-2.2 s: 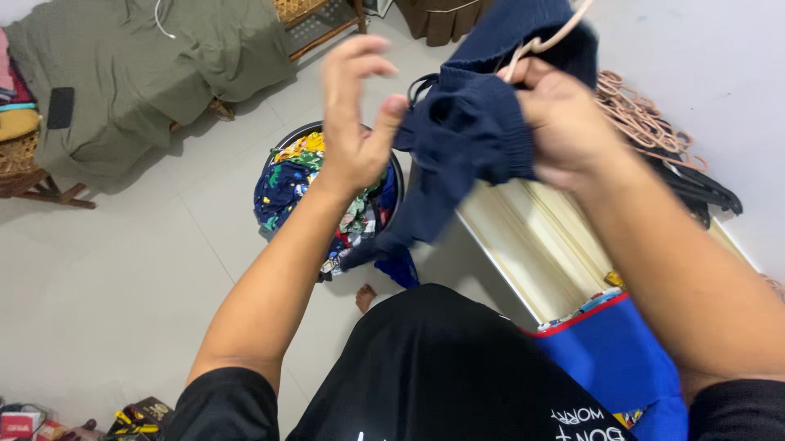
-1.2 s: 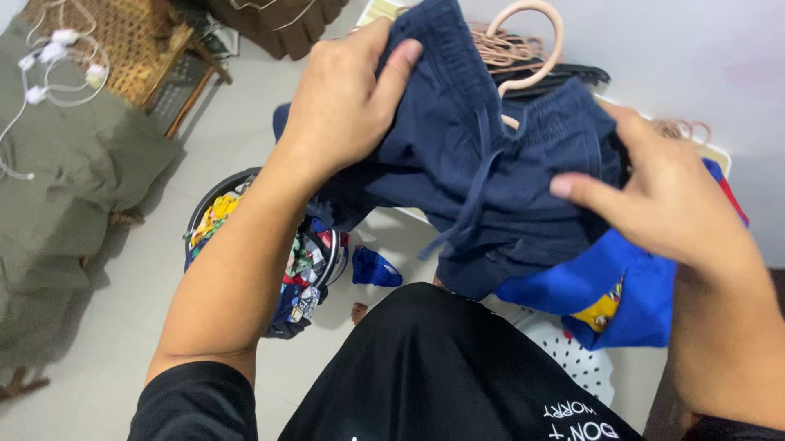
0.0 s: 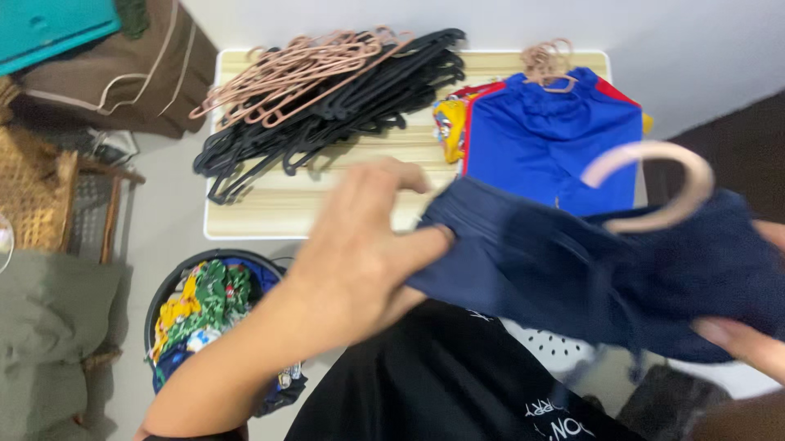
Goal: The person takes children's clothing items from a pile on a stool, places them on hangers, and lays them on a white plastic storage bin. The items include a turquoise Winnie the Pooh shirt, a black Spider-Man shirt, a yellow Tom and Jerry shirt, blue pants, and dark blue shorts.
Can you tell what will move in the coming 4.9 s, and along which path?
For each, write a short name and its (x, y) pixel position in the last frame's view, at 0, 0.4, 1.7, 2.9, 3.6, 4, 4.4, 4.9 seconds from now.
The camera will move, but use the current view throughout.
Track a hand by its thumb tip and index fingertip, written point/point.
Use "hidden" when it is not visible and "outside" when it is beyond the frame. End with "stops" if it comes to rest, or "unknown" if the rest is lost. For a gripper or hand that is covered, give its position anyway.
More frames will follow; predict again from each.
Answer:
navy drawstring pants: (589, 276) (725, 251) (529, 124) (484, 176) stops
pink plastic hanger: (638, 214) (760, 162) (535, 50) hidden hidden hidden hidden hidden
navy dinosaur print pants: hidden hidden hidden (192, 370) (202, 363) (193, 350) (170, 435) (284, 336)
light blue cartoon print garment: hidden hidden hidden (199, 334) (246, 369) (208, 366) (183, 378) (174, 391)
left hand: (422, 290)/(439, 239) (584, 234)/(598, 185) (395, 202)/(394, 168) (227, 372)/(217, 371) (235, 375)/(234, 372) (216, 370)/(181, 379) (214, 339)/(175, 330) (201, 345)/(181, 339)
right hand: (683, 308)/(702, 238) outside (583, 110)/(612, 74) (304, 334)/(294, 321) (233, 335)/(227, 332) (228, 323)/(221, 319) (226, 432)/(250, 414) (333, 351)/(337, 350)

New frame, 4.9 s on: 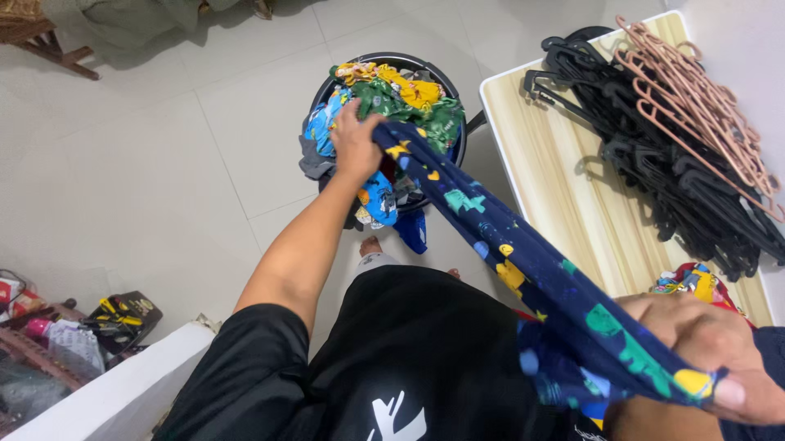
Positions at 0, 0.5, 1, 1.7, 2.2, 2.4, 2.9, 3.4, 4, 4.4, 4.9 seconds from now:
navy dinosaur print pants: (515, 257) (477, 238) (546, 234) (599, 212) (598, 218) (575, 209) (613, 229) (551, 266) (573, 260) (583, 236) (578, 235)
pink plastic hanger: hidden hidden hidden hidden hidden hidden hidden hidden (704, 135) (676, 122) (678, 113)
left hand: (378, 141)/(382, 122) (373, 156)/(349, 130) (519, 225)/(565, 211) (482, 197)/(498, 192) (587, 131)/(585, 123) (547, 127)/(547, 130) (505, 177)/(522, 168) (475, 245)/(498, 227) (529, 261)/(553, 232) (545, 246)/(553, 225) (535, 241)/(553, 217)
right hand: (733, 404)/(693, 389) (636, 307)/(636, 286) (573, 238)/(602, 231) (761, 170)/(762, 170) (666, 239)/(669, 211) (649, 248)/(631, 234) (723, 262)/(716, 251) (621, 302)/(603, 285) (733, 140)/(736, 135) (717, 148)/(713, 137) (721, 139)/(716, 130)

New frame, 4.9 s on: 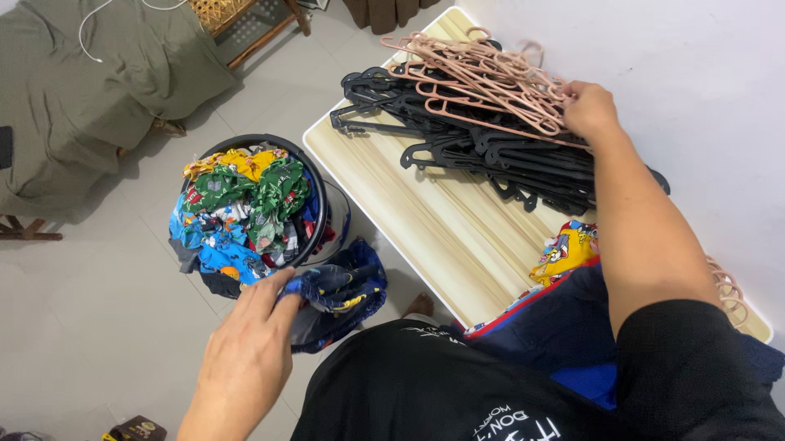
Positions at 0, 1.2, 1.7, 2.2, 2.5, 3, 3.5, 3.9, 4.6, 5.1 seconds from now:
navy dinosaur print pants: (337, 296) (163, 273) (113, 373) (91, 361) (88, 376) (188, 363) (222, 308) (207, 339) (213, 360) (263, 267)
pink plastic hanger: (515, 92) (325, 249) (267, 287) (250, 284) (228, 291) (135, 356) (176, 291) (172, 330) (160, 327) (267, 220)
left hand: (279, 326)/(295, 294) (220, 267)/(207, 235) (183, 325)/(186, 283) (202, 326)/(189, 284) (179, 328)/(180, 289) (109, 356)/(115, 330) (100, 343)/(107, 330) (154, 343)/(172, 309) (146, 343)/(159, 325) (51, 340)/outside
right hand: (565, 100)/(559, 93) (398, 292)/(403, 287) (369, 296)/(372, 291) (350, 285)/(348, 281) (328, 292)/(325, 282) (280, 332)/(263, 308) (377, 255)/(380, 248) (332, 317)/(323, 317) (296, 367)/(272, 319) (376, 271)/(387, 270)

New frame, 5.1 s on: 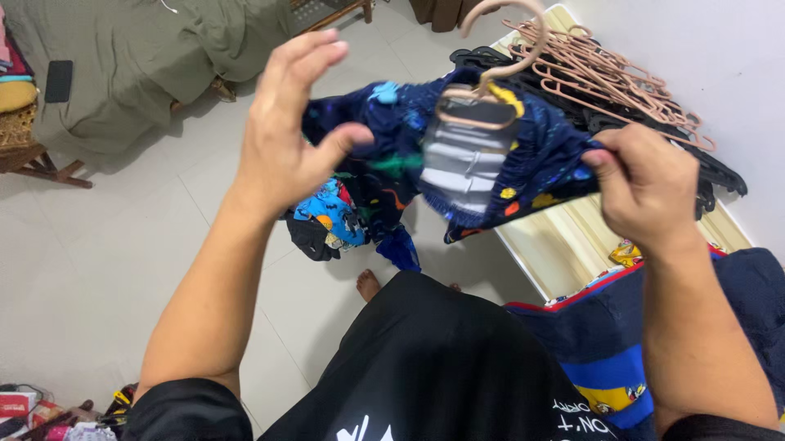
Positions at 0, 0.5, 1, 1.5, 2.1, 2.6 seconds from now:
navy dinosaur print pants: (454, 153) (482, 147) (533, 119) (547, 136) (565, 188) (577, 183)
pink plastic hanger: (476, 104) (518, 94) (606, 40) (598, 83) (571, 132) (545, 132)
left hand: (370, 132)/(334, 62) (322, 74)/(328, 77) (405, 140)/(404, 132) (448, 101)/(401, 23) (551, 132)/(566, 116) (494, 128)/(534, 118)
right hand: (586, 150)/(599, 149) (660, 149)/(666, 154) (726, 148)/(718, 157) (726, 167)/(729, 181) (680, 193)/(688, 194) outside/(774, 213)

